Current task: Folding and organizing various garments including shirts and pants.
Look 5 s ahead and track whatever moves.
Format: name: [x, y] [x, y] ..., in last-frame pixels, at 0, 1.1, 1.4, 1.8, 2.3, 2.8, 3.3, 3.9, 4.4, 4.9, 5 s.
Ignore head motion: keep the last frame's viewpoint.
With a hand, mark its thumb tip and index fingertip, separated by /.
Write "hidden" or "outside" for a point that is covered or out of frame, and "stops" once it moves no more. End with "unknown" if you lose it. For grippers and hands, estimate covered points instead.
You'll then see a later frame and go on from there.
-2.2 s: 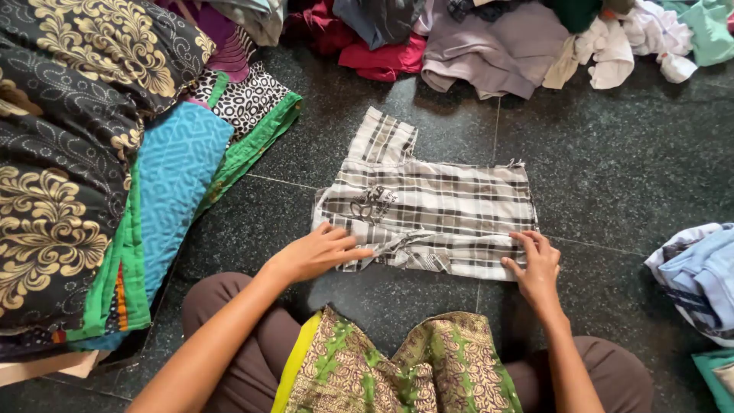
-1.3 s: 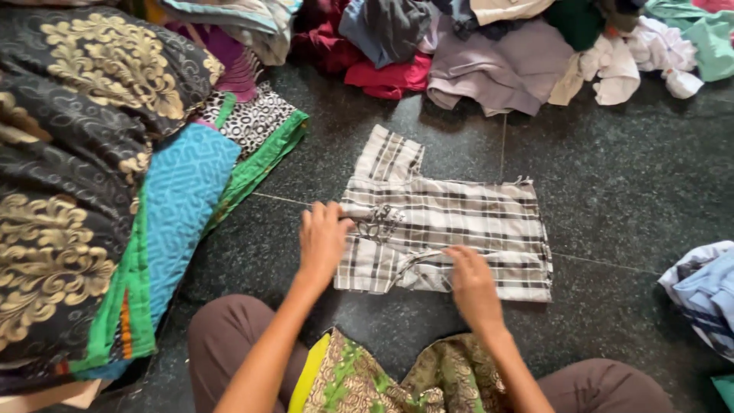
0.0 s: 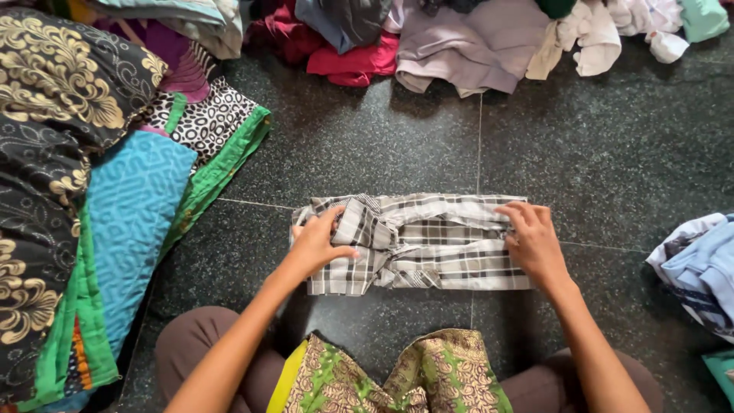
black and white plaid shirt: [415, 243] [416, 238] [413, 238] [421, 240] [419, 243] [404, 244] [414, 249] [397, 246] [407, 257] [375, 263] [381, 261]
left hand: [359, 258]/[345, 209] [340, 229]/[336, 186] [342, 261]/[334, 223] [355, 226]/[345, 213] [396, 252]/[386, 214] [479, 238]/[463, 194] [468, 221]/[463, 197] [439, 234]/[420, 208] [447, 259]/[433, 224] [362, 242]/[366, 239] [364, 244]/[370, 238]
right hand: [517, 237]/[503, 207] [509, 224]/[497, 210] [519, 231]/[496, 206] [472, 227]/[453, 204] [435, 243]/[452, 207] [513, 222]/[546, 214] [502, 225]/[517, 218] [438, 260]/[445, 227] [467, 257]/[485, 244] [364, 288]/[388, 260] [399, 273]/[435, 254]

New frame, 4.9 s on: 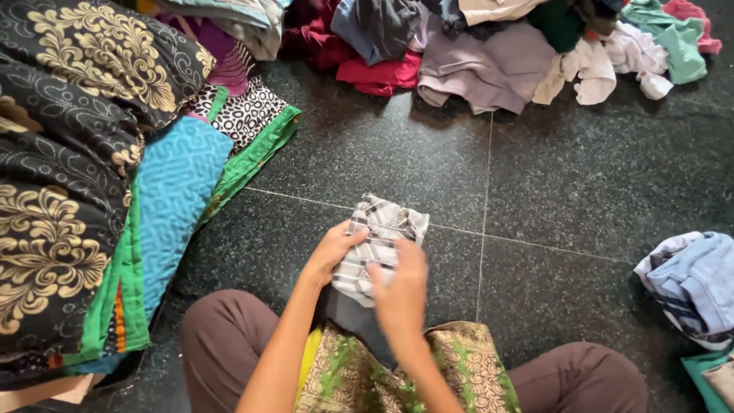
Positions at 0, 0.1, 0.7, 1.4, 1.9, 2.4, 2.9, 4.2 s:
black and white plaid shirt: [381, 247] [383, 249] [459, 210] [431, 258] [435, 263] [432, 297] [418, 314] [420, 272]
left hand: [368, 229]/[370, 228] [369, 231]/[373, 228] [362, 225]/[369, 215] [406, 243]/[388, 230] [405, 238]/[391, 232] [395, 333]/[397, 324] [429, 288]/[444, 258] [392, 261]/[374, 238]
right hand: [372, 266]/[396, 241] [401, 258]/[435, 242] [452, 255]/[441, 215] [458, 255]/[475, 252] [472, 266]/[460, 265] [428, 328]/[469, 261] [438, 366]/[411, 343] [434, 272]/[485, 251]

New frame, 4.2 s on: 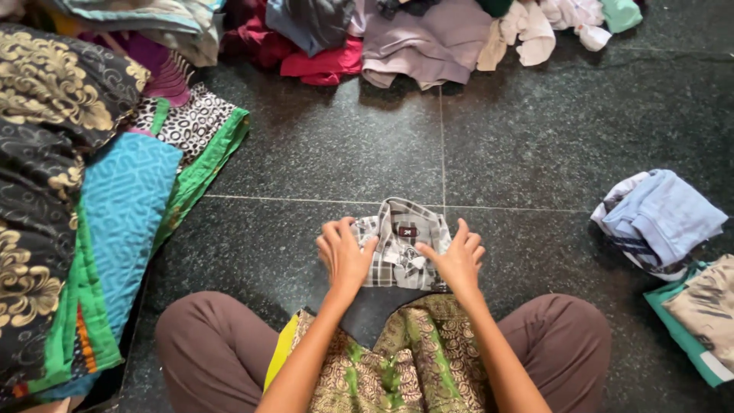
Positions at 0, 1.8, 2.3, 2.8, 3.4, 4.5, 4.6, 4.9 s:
black and white plaid shirt: [401, 248] hidden hidden hidden [719, 294] stops
blue denim shorts: [289, 25] [289, 25] outside [362, 113] [342, 163] [375, 186] [357, 186] [310, 197]
dark gray shorts: [323, 18] [323, 18] outside [427, 139] [421, 216] stops
left hand: [375, 242]/[354, 223] [379, 143]/[377, 129] outside [363, 192]/[379, 162] [387, 225]/[409, 192] [383, 118]/[387, 101] [366, 102]/[369, 83] [343, 93]/[383, 66]

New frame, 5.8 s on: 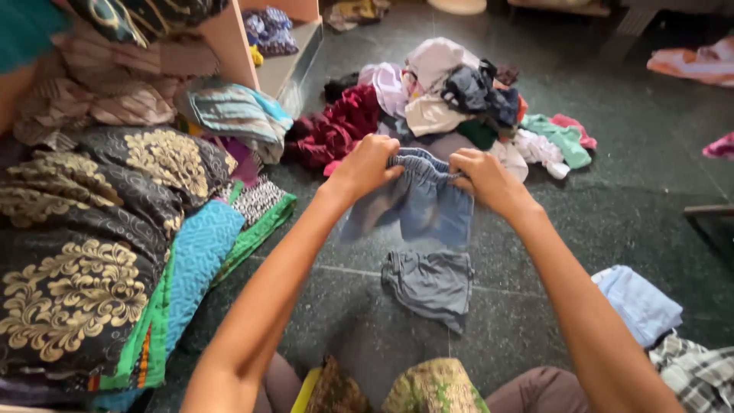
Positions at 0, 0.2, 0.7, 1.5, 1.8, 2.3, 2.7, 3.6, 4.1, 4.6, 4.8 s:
blue denim shorts: [417, 201] [408, 205] [379, 189] [356, 249] [357, 266] [365, 264] [350, 264] [351, 279] [488, 263] [645, 289] [628, 299]
left hand: [400, 171]/[388, 157] [389, 168]/[386, 143] [409, 193]/[405, 173] [315, 275]/[327, 242] [352, 264]/[345, 234] [378, 270]/[363, 246] [314, 258]/[340, 247] [342, 271]/[318, 263] [440, 250]/[429, 242] [610, 288]/[592, 249] [602, 288]/[578, 257]
right hand: [453, 185]/[459, 171] [452, 192]/[433, 177] [417, 154]/[420, 162] [404, 245]/[407, 238] [406, 270]/[411, 262] [409, 270]/[426, 258] [360, 256]/[379, 235] [361, 274]/[382, 265] [508, 271]/[493, 262] [665, 317]/[669, 309] [647, 321]/[684, 330]

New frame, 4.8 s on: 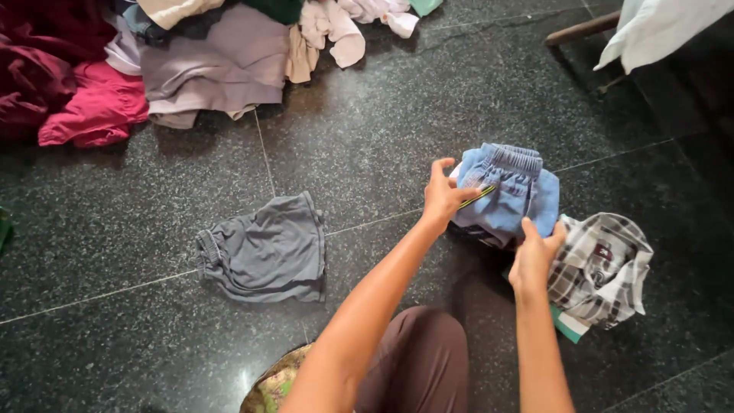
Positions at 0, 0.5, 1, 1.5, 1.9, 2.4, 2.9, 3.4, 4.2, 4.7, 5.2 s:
blue denim shorts: [507, 193] [519, 186] stops
dark gray shorts: [266, 251] [266, 251] [275, 269] [211, 314] [156, 412] [136, 316] [212, 366] outside [129, 234] [135, 364] outside
left hand: [479, 194]/[451, 161] [384, 196]/[374, 176] [266, 227]/[252, 226] [252, 222]/[255, 211] [197, 236]/[198, 225] [135, 240]/[116, 193] [177, 302]/[197, 304] [172, 330]/[197, 330] [131, 261]/[121, 234] [152, 302]/[145, 277] [73, 279]/[47, 258]
right hand: [526, 217]/[560, 213] [479, 184]/[500, 156] [313, 237]/[315, 215] [292, 220]/[293, 202] [286, 237]/[258, 229] [278, 208]/[272, 179] [320, 224]/[301, 226] [311, 269]/[291, 264] [261, 241]/[242, 222] [230, 267]/[244, 235] [208, 273]/[220, 241]

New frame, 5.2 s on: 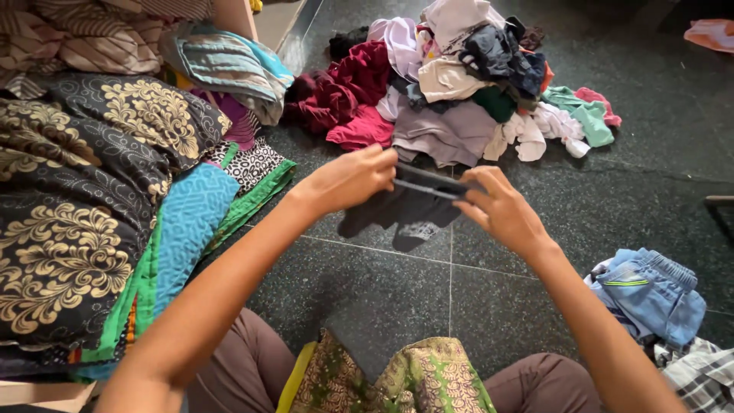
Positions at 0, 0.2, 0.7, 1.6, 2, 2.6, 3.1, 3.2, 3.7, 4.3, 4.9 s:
dark gray shorts: [407, 209] [410, 203] [402, 201] [401, 215] [368, 209] [393, 250] [381, 254] [381, 255] [386, 256] [374, 253] [379, 260]
left hand: [389, 196]/[382, 182] [397, 174]/[381, 160] [401, 163]/[391, 144] [429, 227]/[429, 208] [384, 247]/[359, 225] [371, 273]/[376, 236] [361, 237]/[352, 214] [356, 234]/[344, 209] [397, 257]/[388, 232] [370, 239]/[374, 242] [370, 262]/[351, 238]
right hand: [455, 220]/[466, 207] [455, 200]/[465, 189] [459, 198]/[465, 174] [440, 196]/[436, 183] [381, 199]/[393, 176] [427, 261]/[437, 247] [404, 265]/[413, 242] [404, 265]/[413, 241] [422, 267]/[446, 258] [384, 259]/[390, 243] [387, 254]/[390, 256]

